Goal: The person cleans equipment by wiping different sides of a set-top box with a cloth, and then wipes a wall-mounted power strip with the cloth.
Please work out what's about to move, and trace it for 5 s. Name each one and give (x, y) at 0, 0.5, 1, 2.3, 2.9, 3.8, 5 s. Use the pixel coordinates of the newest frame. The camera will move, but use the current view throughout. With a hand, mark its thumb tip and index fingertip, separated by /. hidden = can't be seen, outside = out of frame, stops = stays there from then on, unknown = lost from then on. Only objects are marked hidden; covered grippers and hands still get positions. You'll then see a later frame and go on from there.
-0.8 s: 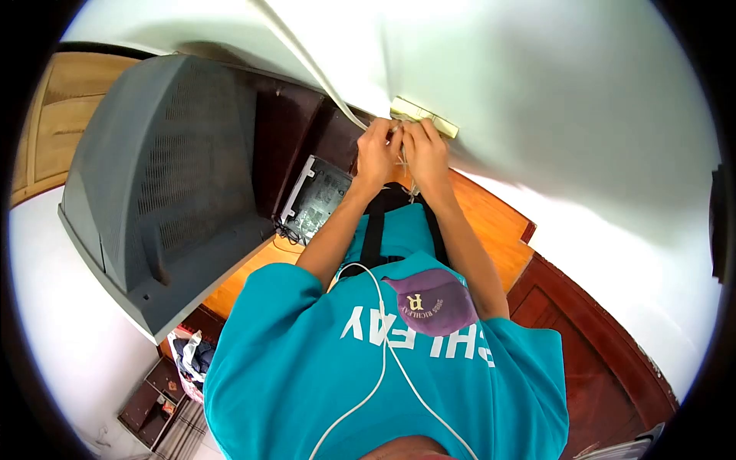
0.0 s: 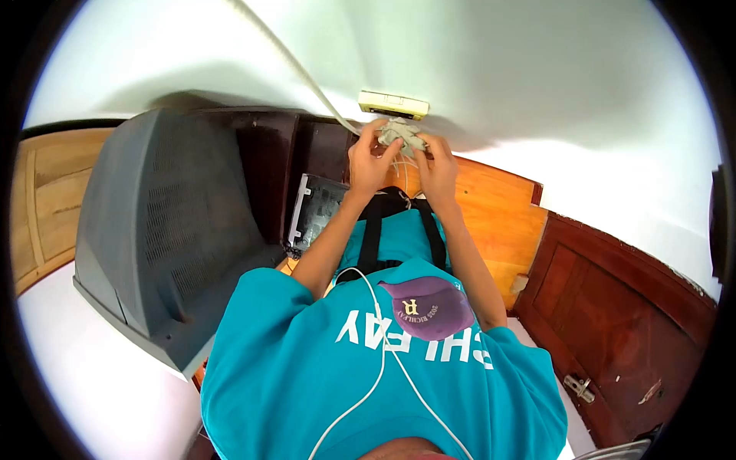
grey-green cloth: (401, 136) (386, 124) (378, 117) (378, 116) (414, 128) (416, 125) (401, 121)
thick white power cord: (294, 64) (290, 72) (277, 64) (274, 61) (352, 63) (254, 71) (291, 62)
left hand: (398, 138)/(387, 130) (380, 115)/(369, 118) (371, 113)/(364, 116) (371, 107)/(364, 110) (408, 121)/(399, 120) (410, 120)/(401, 119) (395, 113)/(387, 113)
right hand: (417, 148)/(420, 135) (395, 113)/(398, 122) (387, 111)/(386, 121) (391, 108)/(389, 117) (429, 120)/(426, 129) (425, 117)/(427, 127) (412, 111)/(412, 121)

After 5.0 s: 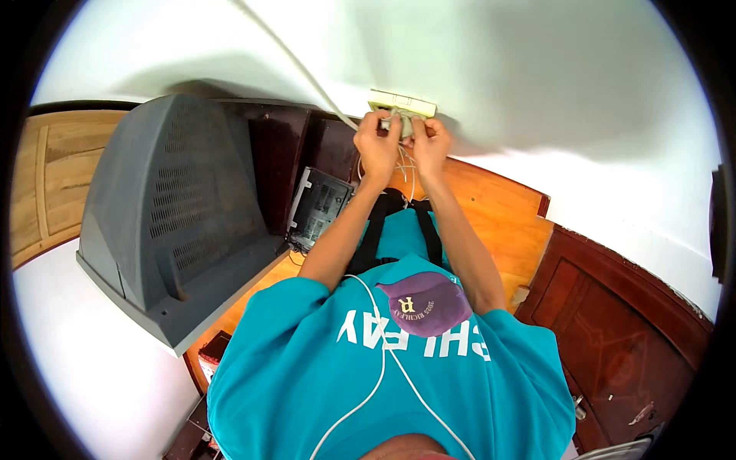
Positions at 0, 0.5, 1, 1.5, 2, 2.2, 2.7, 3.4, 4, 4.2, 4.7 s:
grey-green cloth: (403, 124) (416, 129) (418, 129) (413, 127) (401, 126) (411, 129) (399, 125) (381, 122) (374, 118) (392, 116) (406, 119)
thick white power cord: (296, 61) (306, 62) (272, 61) (280, 70) (289, 72) (288, 71) (247, 59) (228, 58) (244, 61) (246, 60) (230, 60)
left hand: (396, 116)/(388, 116) (409, 121)/(400, 118) (412, 121)/(403, 119) (406, 119)/(397, 118) (396, 118)/(389, 117) (404, 118)/(396, 117) (390, 117)/(382, 119) (372, 114)/(366, 115) (369, 107)/(363, 109) (381, 106)/(375, 106) (399, 105)/(388, 100)
right hand: (415, 115)/(414, 125) (428, 121)/(425, 130) (430, 120)/(429, 130) (424, 119)/(422, 128) (418, 117)/(414, 125) (424, 119)/(421, 126) (411, 115)/(407, 122) (396, 114)/(393, 122) (390, 108)/(387, 116) (407, 107)/(403, 117) (418, 108)/(411, 119)

